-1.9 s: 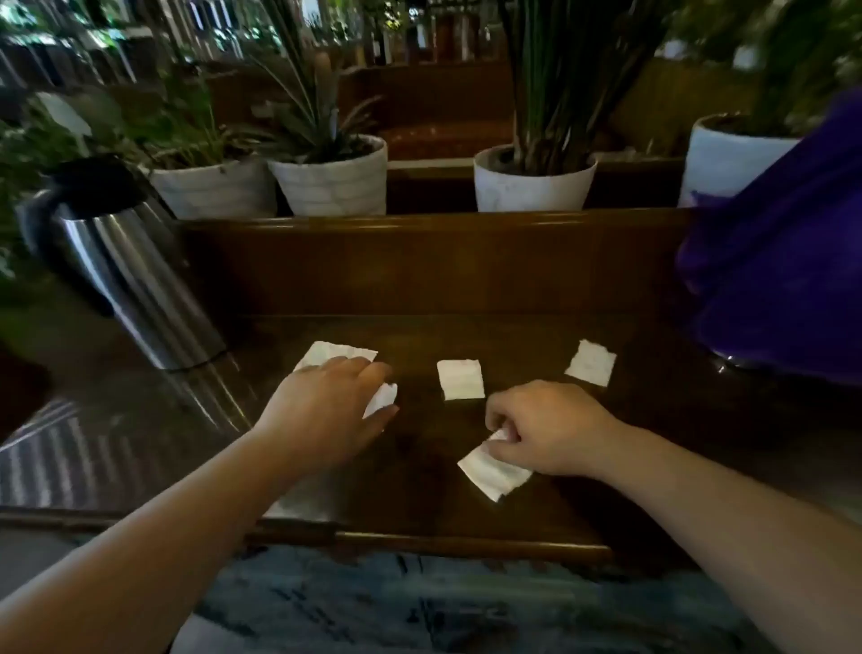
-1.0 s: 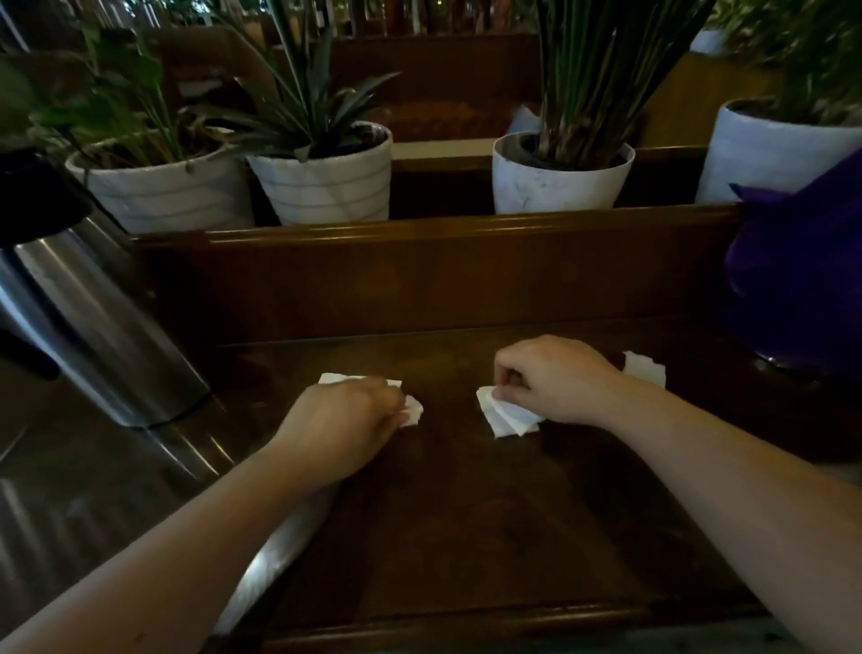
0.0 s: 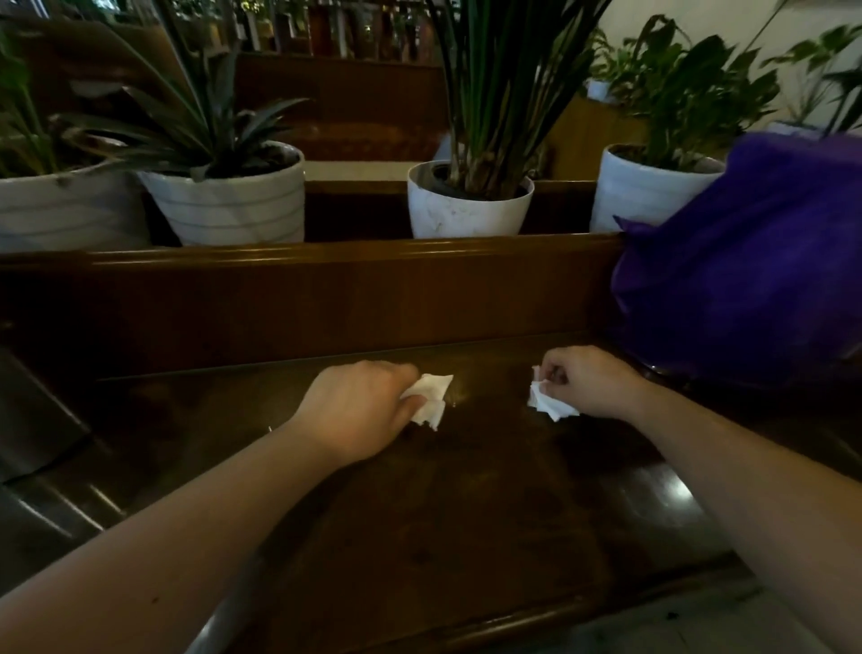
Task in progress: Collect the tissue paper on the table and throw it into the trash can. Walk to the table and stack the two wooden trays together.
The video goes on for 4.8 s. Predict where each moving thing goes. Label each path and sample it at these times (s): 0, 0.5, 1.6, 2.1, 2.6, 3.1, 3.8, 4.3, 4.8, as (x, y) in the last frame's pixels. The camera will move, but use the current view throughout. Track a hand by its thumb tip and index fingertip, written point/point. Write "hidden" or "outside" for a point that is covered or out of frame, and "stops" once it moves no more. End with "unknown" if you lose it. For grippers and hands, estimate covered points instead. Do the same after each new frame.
white tissue paper: (551, 401) (586, 429) outside outside hidden hidden hidden hidden hidden
white tissue paper: (430, 401) (483, 406) outside outside outside outside outside outside hidden
left hand: (429, 390)/(424, 384) (482, 399)/(478, 394) outside outside outside outside outside unknown
right hand: (540, 386)/(537, 380) (580, 412)/(582, 414) outside outside outside outside outside unknown

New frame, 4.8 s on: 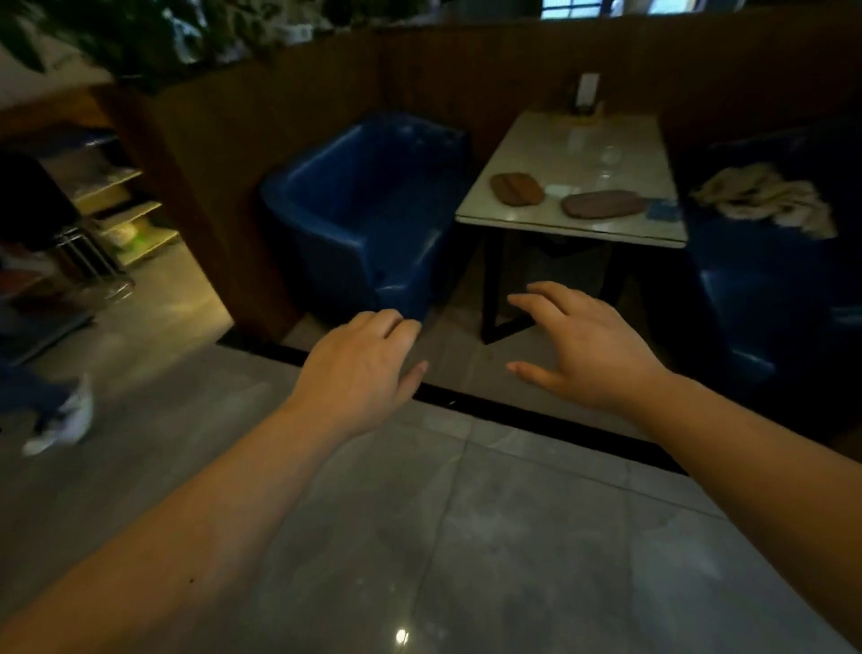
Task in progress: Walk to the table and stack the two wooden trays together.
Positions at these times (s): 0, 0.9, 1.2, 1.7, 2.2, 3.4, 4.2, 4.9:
plain wooden tray: (602, 204) (602, 204) (602, 204) (602, 204) (602, 204) (604, 195) (527, 174) (522, 183)
left hand: (427, 360)/(418, 320) (507, 178)/(507, 165) (531, 164)/(528, 157) (558, 157)/(552, 153) (569, 164)/(563, 165) (569, 189)/(566, 190) (511, 158)/(515, 156) (515, 168)/(515, 167)
right hand: (506, 366)/(510, 291) (561, 205)/(580, 177) (580, 191)/(596, 171) (608, 177)/(619, 168) (613, 178)/(626, 177) (639, 197)/(644, 203) (543, 191)/(544, 197) (539, 193)/(538, 201)

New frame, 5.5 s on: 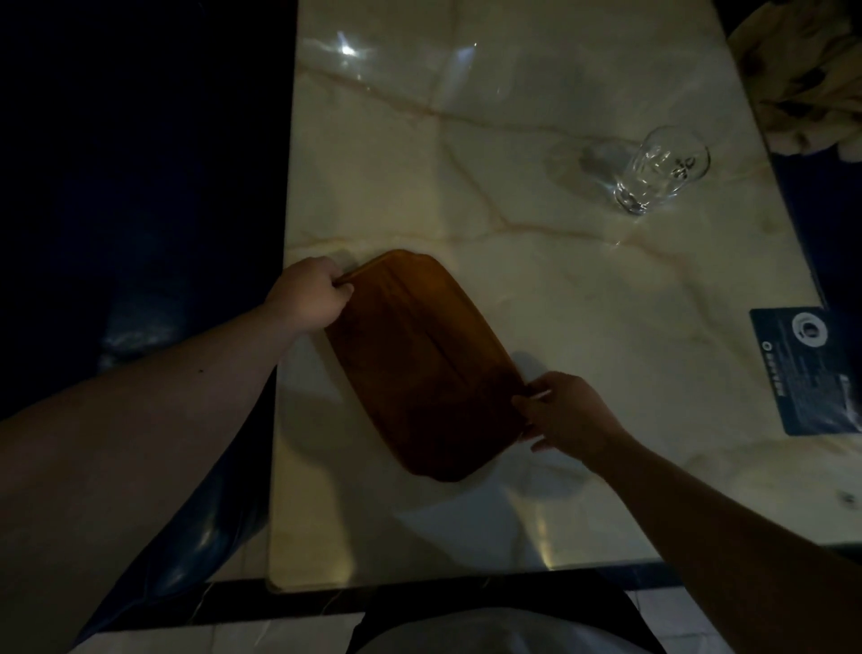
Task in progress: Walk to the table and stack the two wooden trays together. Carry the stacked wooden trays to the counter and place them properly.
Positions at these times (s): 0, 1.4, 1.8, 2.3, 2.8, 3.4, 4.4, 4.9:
plain wooden tray: (424, 364) outside hidden hidden hidden hidden hidden hidden
left hand: (353, 282)/(348, 284) outside unknown
right hand: (512, 399)/(519, 401) outside unknown

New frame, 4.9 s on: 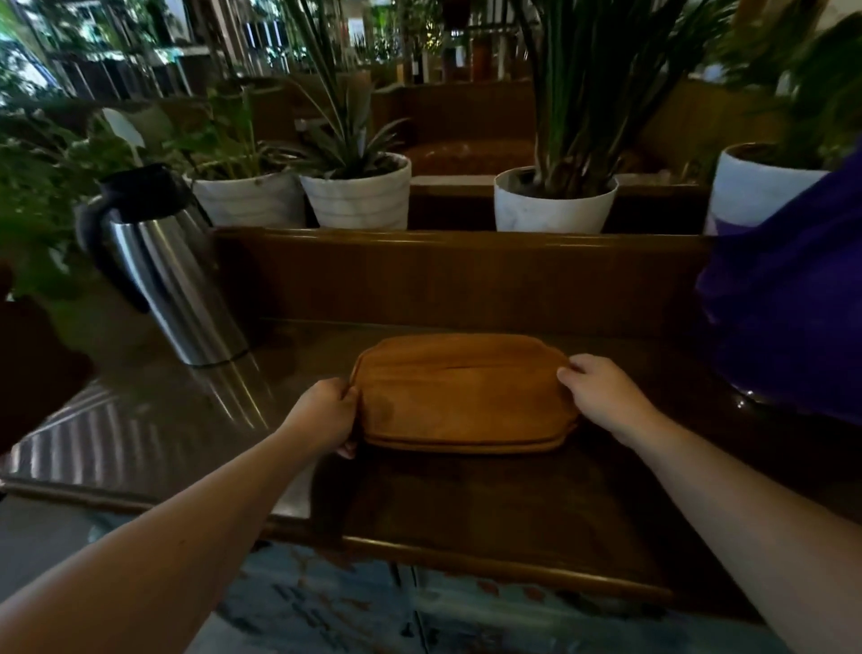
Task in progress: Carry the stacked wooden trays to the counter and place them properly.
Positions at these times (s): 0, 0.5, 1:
plain wooden tray: (465, 390) (462, 368) (460, 375)
dark-striped wooden tray: (463, 446) (457, 416) (453, 427)
left hand: (357, 386)/(363, 403) (369, 357)/(369, 366) (371, 370)/(365, 379)
right hand: (556, 361)/(546, 373) (548, 350)/(552, 351) (543, 364)/(553, 368)

